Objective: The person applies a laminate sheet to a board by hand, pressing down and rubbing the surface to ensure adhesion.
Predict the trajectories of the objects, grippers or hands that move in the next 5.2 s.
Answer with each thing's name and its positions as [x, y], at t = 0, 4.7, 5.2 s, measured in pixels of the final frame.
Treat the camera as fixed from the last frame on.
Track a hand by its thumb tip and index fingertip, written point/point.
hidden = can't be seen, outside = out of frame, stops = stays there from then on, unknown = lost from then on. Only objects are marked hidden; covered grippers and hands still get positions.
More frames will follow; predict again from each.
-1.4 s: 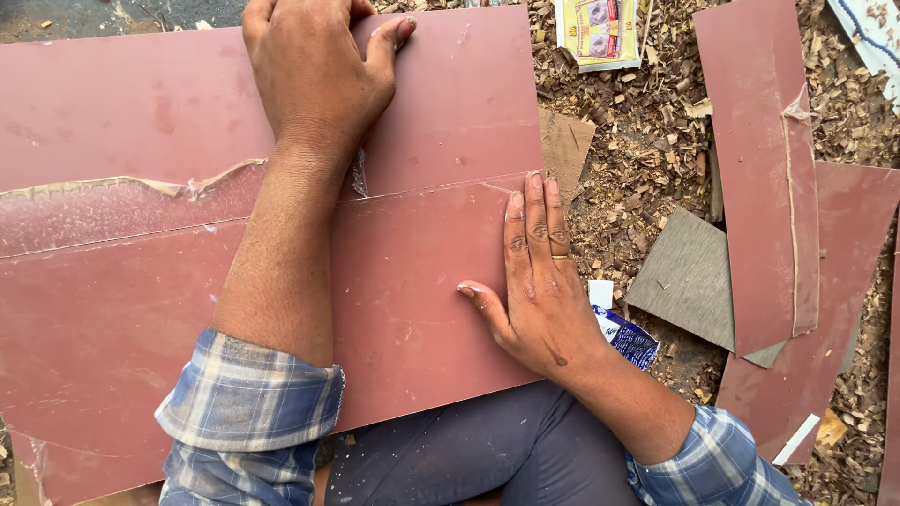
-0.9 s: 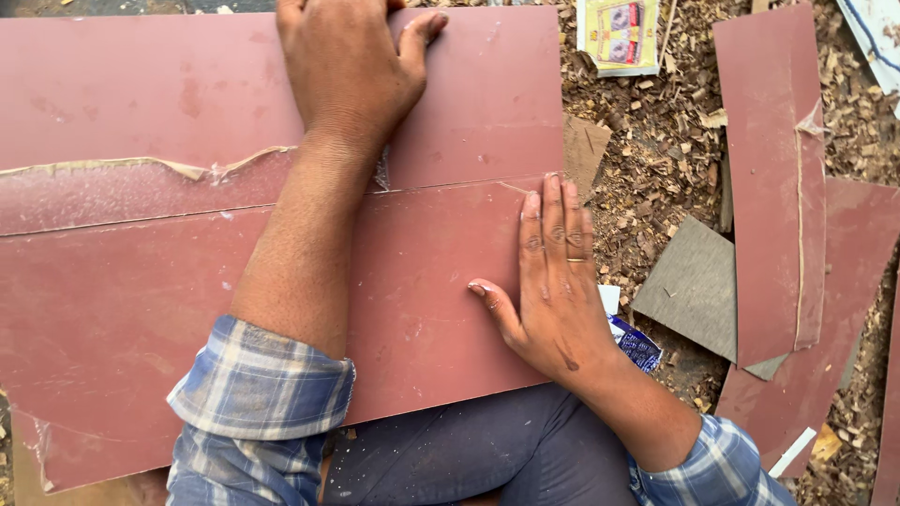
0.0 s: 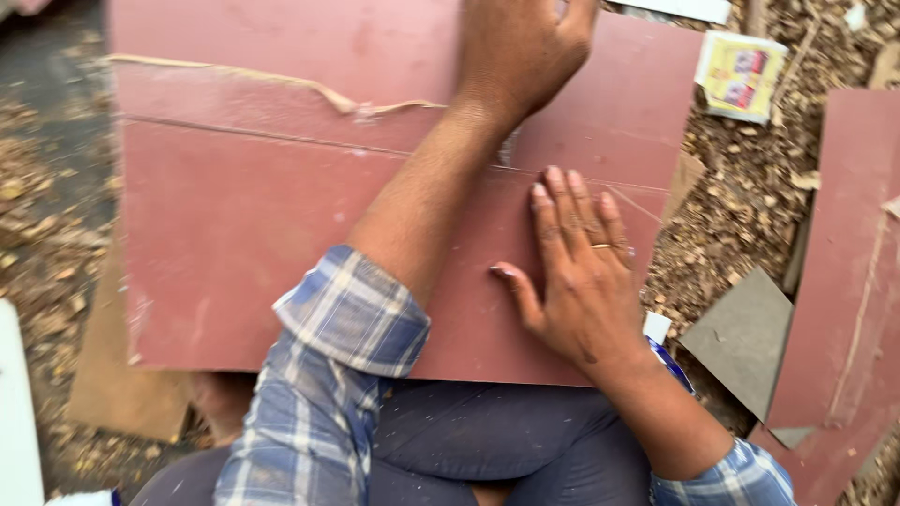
reddish-pink laminate sheet: [394, 169] [357, 176] [364, 173]
left hand: outside/[561, 20] [330, 203]/[293, 148] [334, 201]/[293, 150]

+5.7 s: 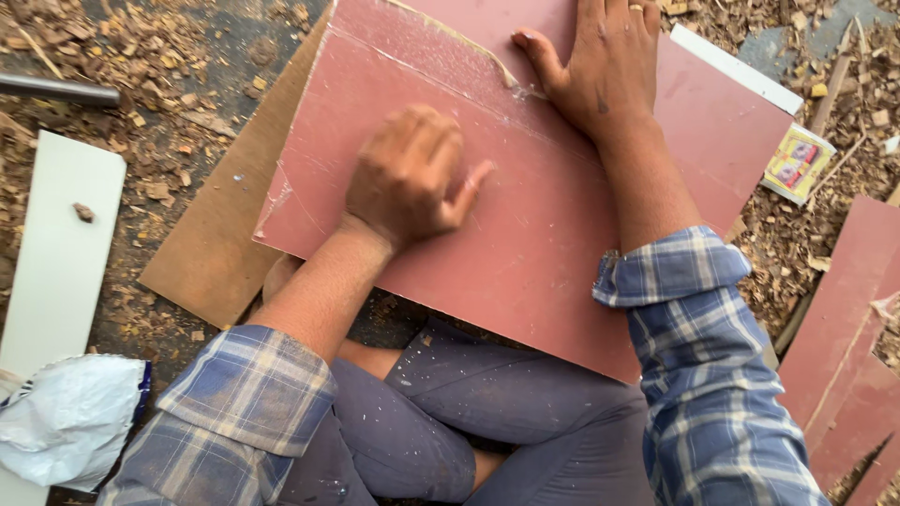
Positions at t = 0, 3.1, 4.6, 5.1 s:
left hand: [485, 168]/[457, 129] [583, 212]/[566, 138] [577, 190]/[577, 127] [495, 126]/[477, 82]

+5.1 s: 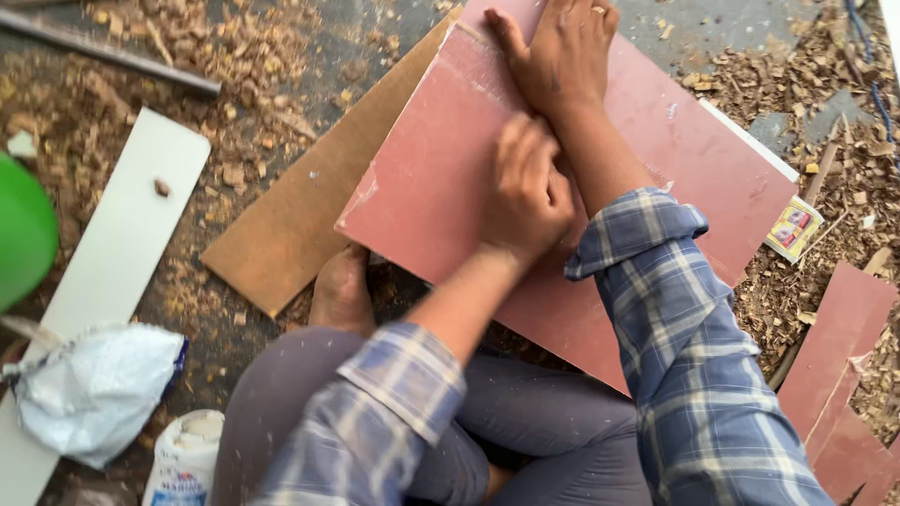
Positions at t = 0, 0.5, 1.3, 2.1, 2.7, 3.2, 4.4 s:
reddish-pink laminate sheet: [570, 171] [567, 167] [569, 165] [568, 159] [568, 160] [566, 155] [574, 153]
left hand: [550, 166]/[540, 130] [504, 146]/[436, 83] [500, 141]/[444, 81] [503, 143]/[440, 54] [501, 139]/[444, 50] [501, 127]/[430, 34] [499, 163]/[438, 93]

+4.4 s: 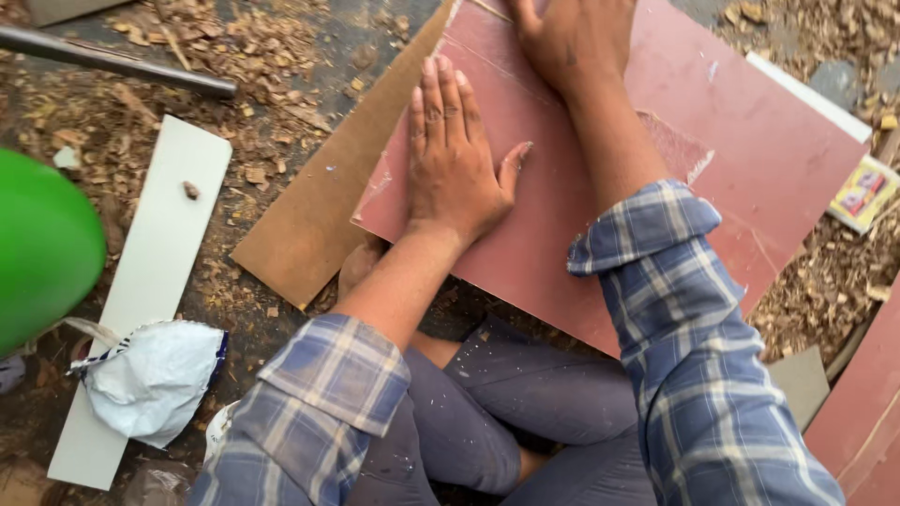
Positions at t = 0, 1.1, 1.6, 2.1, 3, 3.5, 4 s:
reddish-pink laminate sheet: [605, 126] [630, 179] [637, 179] [614, 178] [609, 203] stops
left hand: [523, 143]/[454, 71] [559, 189]/[542, 101] [559, 187]/[547, 101] [561, 207]/[562, 117] [551, 211]/[559, 120] [543, 203]/[552, 114] [548, 205]/[550, 113]

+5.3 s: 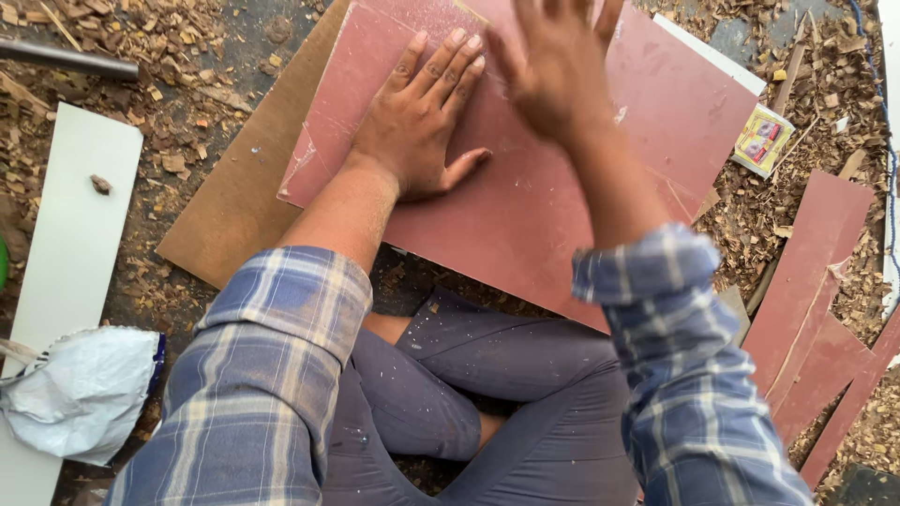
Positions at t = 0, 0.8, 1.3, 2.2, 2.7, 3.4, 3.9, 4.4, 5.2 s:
left hand: [484, 153]/[472, 54] [489, 166]/[484, 78] [474, 138]/[498, 18] [475, 148]/[462, 48] [469, 143]/[453, 42] [468, 143]/[451, 47] [471, 150]/[448, 33] [476, 146]/[451, 35] [467, 150]/[448, 38]

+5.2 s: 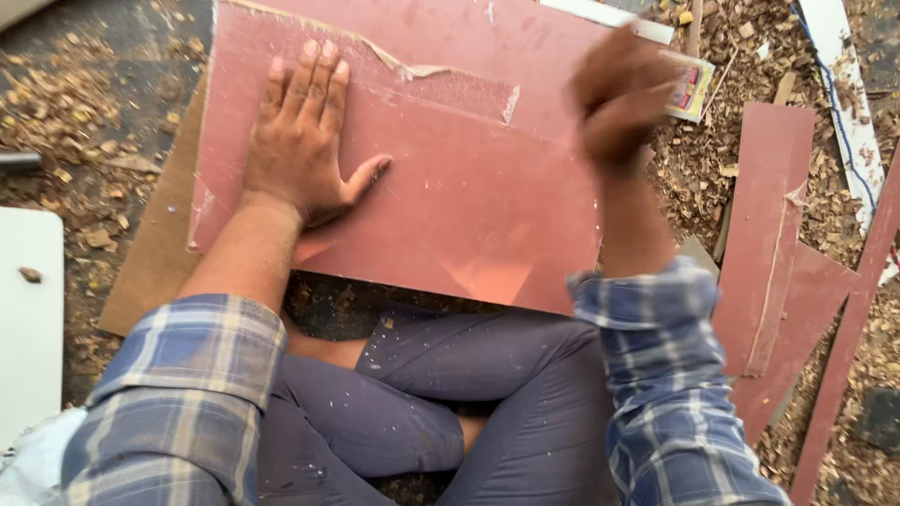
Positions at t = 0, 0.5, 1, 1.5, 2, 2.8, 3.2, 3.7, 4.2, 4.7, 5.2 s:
left hand: [384, 160]/[335, 61] [385, 158]/[337, 62] [392, 154]/[340, 62] [388, 155]/[336, 68] [383, 152]/[333, 54] [372, 152]/[314, 57] [374, 149]/[323, 54] [375, 152]/[331, 62] [374, 142]/[322, 51] [251, 86]/[271, 93] [279, 278]/[225, 172]
right hand: [585, 69]/[566, 117] [699, 68]/[663, 118] [795, 76]/[741, 123] [692, 67]/[664, 112] [587, 48]/[585, 95] outside outside/[432, 40] [433, 158]/[458, 189] [451, 181]/[477, 215] [466, 179]/[489, 215] [419, 232]/[439, 210]

